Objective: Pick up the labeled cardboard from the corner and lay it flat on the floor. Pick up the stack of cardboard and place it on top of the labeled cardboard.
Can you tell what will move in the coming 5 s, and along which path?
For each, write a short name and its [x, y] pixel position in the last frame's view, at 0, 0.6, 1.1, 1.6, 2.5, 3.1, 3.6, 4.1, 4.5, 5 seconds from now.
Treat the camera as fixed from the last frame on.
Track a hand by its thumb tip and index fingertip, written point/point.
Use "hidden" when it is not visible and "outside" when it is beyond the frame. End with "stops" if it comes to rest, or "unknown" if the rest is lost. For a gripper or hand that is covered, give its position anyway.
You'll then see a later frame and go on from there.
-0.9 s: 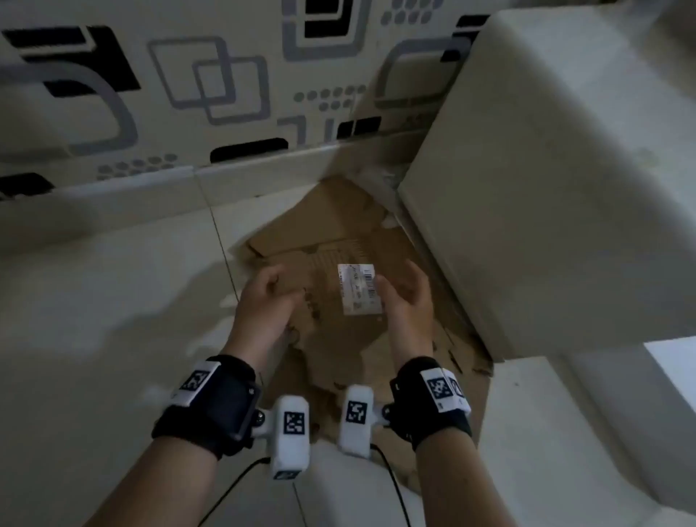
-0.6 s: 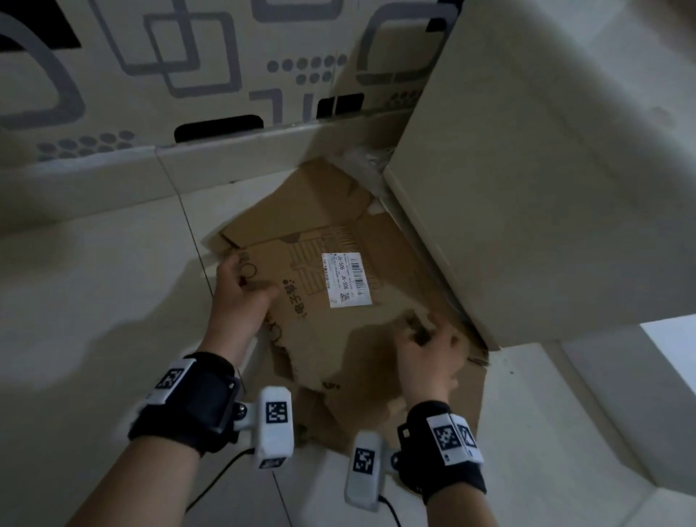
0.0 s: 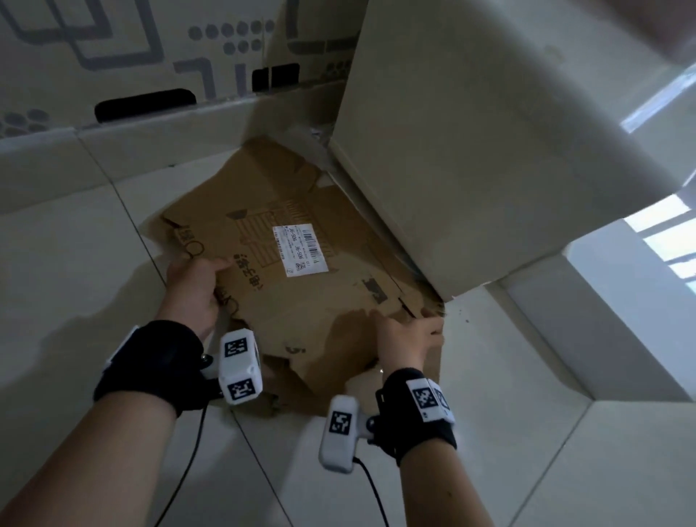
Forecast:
flattened cardboard with white label: [304, 283] [274, 247] [282, 224] [182, 222] [7, 319] [16, 326] [48, 387] stops
plain folded cardboard stack: [245, 183] [245, 183] [245, 183] [245, 183] [245, 183] [253, 198] [259, 203] [241, 204] [183, 218] outside
left hand: [234, 259]/[228, 243] [180, 262]/[189, 235] [189, 253]/[193, 242] [48, 279]/[74, 258] outside outside [246, 221]/[226, 223] [204, 218]/[201, 204] [97, 248]/[102, 223] outside
right hand: [376, 314]/[418, 313] [357, 299]/[396, 279] [361, 264]/[390, 249] [276, 242]/[300, 223] [137, 311]/[142, 269] [205, 249]/[205, 226] [289, 244]/[306, 224] [306, 228]/[330, 219] [290, 186]/[286, 189] [118, 258]/[113, 250]

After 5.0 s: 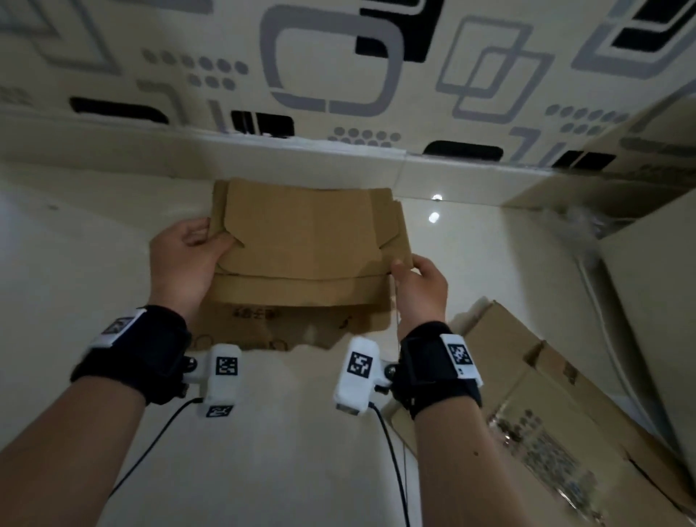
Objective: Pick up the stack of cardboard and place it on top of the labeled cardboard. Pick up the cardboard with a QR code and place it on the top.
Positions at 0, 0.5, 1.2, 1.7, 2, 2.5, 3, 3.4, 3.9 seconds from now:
plain folded cardboard stack: [308, 241] [301, 241] [355, 255] stops
flattened cardboard with QR code: [555, 451] [555, 451] [555, 451] [580, 456] [561, 439] [529, 351] [448, 274] [318, 243] [289, 244]
left hand: [235, 232]/[231, 223] [242, 257]/[203, 218] [497, 328]/[459, 310] [533, 375]/[481, 335] [502, 341]/[479, 319] [446, 267]/[425, 264] [327, 230]/[336, 222] [214, 221]/[219, 202] [211, 263]/[176, 221]
right hand: [393, 262]/[391, 253] [377, 289]/[391, 272] [533, 335]/[553, 317] [586, 406]/[609, 385] [639, 444]/[661, 432] [612, 371]/[589, 386] [536, 301]/[530, 308] [432, 277]/[420, 264] [398, 288]/[395, 256]

